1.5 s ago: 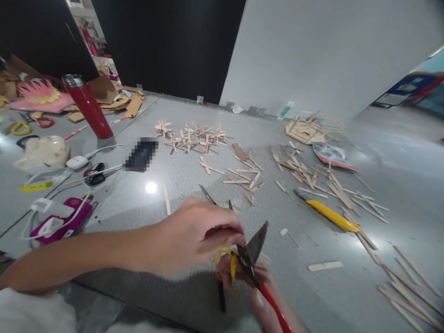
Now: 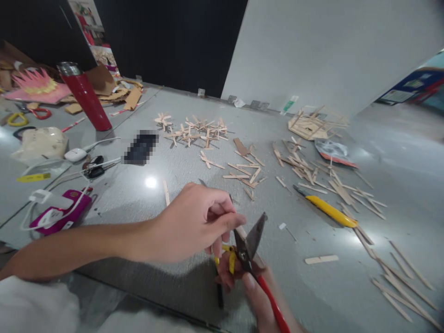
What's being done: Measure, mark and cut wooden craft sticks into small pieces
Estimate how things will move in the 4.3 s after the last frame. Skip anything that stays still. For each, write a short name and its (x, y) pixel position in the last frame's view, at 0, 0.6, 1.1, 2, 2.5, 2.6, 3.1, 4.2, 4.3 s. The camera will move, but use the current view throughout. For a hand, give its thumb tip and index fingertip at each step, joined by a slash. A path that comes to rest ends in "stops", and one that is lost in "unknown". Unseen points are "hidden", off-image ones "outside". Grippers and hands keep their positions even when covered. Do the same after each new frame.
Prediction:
notched wooden craft stick: (241, 231) (244, 231) (243, 230) (243, 231) (244, 232) (244, 231) (248, 235) (250, 239) (250, 239)
left hand: (247, 219)/(233, 234) (249, 216)/(228, 238) (249, 215)/(228, 234) (248, 218)/(228, 237) (249, 217)/(231, 241) (249, 217)/(231, 241) (257, 224)/(233, 243) stops
right hand: (243, 275)/(222, 278) (243, 273)/(225, 283) (242, 270)/(228, 287) (245, 272)/(223, 280) (246, 266)/(226, 269) (245, 265)/(225, 268) (254, 270)/(223, 280) unknown

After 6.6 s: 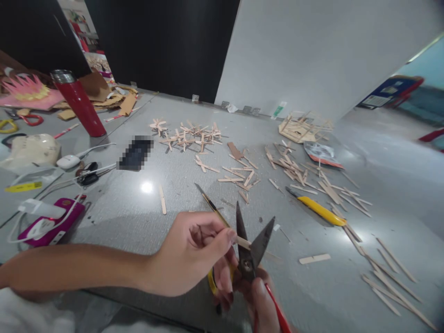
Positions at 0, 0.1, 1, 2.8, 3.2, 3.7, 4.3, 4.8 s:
scissors with red and yellow handles: hidden hidden (248, 265) (307, 246) (284, 234) (269, 230) (259, 227) (267, 228)
notched wooden craft stick: (246, 245) (246, 245) (249, 238) (256, 247) (245, 241) (236, 240) (233, 238) (232, 236)
left hand: (247, 230)/(231, 256) (247, 230)/(232, 256) (243, 221)/(232, 250) (231, 280)/(236, 268) (233, 254)/(240, 257) (221, 251)/(228, 259) (219, 252)/(224, 259) (223, 240)/(227, 238)

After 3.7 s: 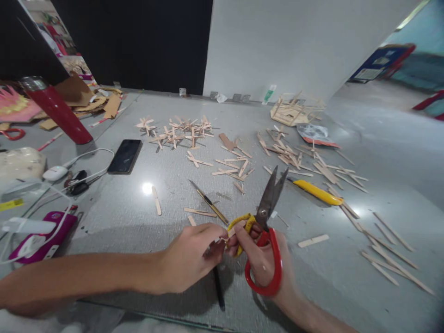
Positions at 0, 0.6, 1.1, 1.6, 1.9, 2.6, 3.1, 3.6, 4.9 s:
scissors with red and yellow handles: (262, 220) (253, 218) (260, 218) (256, 218) (247, 218) (258, 215) (273, 219) (244, 251) (235, 257)
notched wooden craft stick: (231, 233) (228, 231) (227, 229) (226, 228) (226, 228) (225, 226) (236, 210) (223, 202) (224, 238)
left hand: (217, 246)/(225, 254) (217, 247)/(222, 254) (219, 235)/(223, 232) (214, 247)/(244, 232) (213, 269)/(245, 237) (217, 231)/(228, 218) (235, 221)/(222, 232) (208, 202)/(205, 212) (223, 230)/(214, 242)
right hand: (229, 219)/(233, 240) (223, 220)/(229, 244) (230, 216)/(232, 238) (230, 223)/(236, 243) (224, 227)/(228, 247) (230, 217)/(232, 240) (253, 221)/(237, 230) (232, 268)/(228, 280) (229, 270)/(222, 279)

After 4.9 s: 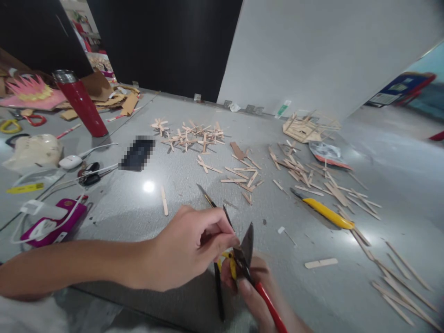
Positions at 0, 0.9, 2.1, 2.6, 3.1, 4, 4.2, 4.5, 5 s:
scissors with red and yellow handles: (243, 268) (246, 266) (245, 267) (244, 267) (248, 259) (255, 245) (254, 245) (252, 245) (251, 244)
notched wooden craft stick: (237, 247) (257, 252) (253, 240) (252, 239) (249, 232) (235, 209) (235, 214) (238, 214) (240, 214)
left hand: (237, 239)/(226, 250) (238, 238)/(231, 251) (232, 249)/(225, 275) (236, 250)/(227, 277) (238, 241)/(222, 272) (235, 226)/(227, 225) (238, 232)/(224, 232) (238, 234)/(216, 233) (237, 233)/(223, 231)
right hand: (239, 281)/(228, 289) (245, 279)/(227, 299) (248, 275)/(224, 289) (248, 278)/(225, 286) unknown

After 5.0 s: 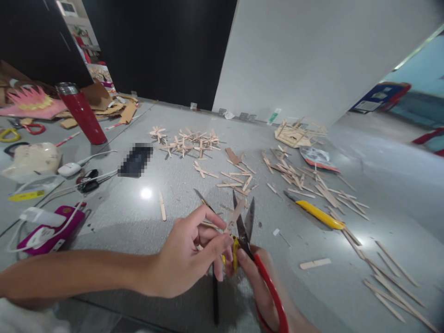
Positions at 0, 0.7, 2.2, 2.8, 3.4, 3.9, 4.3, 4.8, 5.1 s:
scissors with red and yellow handles: (246, 245) (246, 244) (260, 219) stops
notched wooden craft stick: (234, 216) (230, 212) (220, 224) (209, 203) (200, 201) (190, 203) stops
slim metal file with yellow and black handle: (207, 203) (207, 203) (207, 203) (207, 203) (210, 199) (192, 189) (189, 190) stops
left hand: (232, 234)/(219, 233) (233, 228)/(219, 232) (223, 229)/(216, 236) (218, 211)/(206, 210) (195, 205)/(195, 210) (184, 205)/(184, 215) stops
right hand: (237, 244)/(224, 261) (236, 242)/(229, 264) (241, 232)/(228, 228) (276, 214)/(269, 218) (221, 211)/(217, 213) (215, 221)/(207, 208) (211, 225)/(203, 216) (204, 223)/(199, 217) (203, 214)/(197, 216)

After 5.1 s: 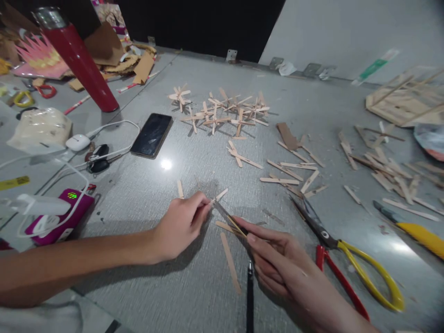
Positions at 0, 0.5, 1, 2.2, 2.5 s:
slim metal file with yellow and black handle: (237, 227) (237, 217) (250, 218) (244, 227) (240, 229)
left hand: (209, 206)/(208, 215) (207, 203)/(209, 212) (207, 199)/(205, 209) (220, 219)/(207, 220) (219, 212)/(217, 207)
right hand: (241, 231)/(225, 218) (284, 262)/(254, 220) (270, 248)/(255, 212) (248, 237)/(242, 212) (246, 241)/(234, 213)

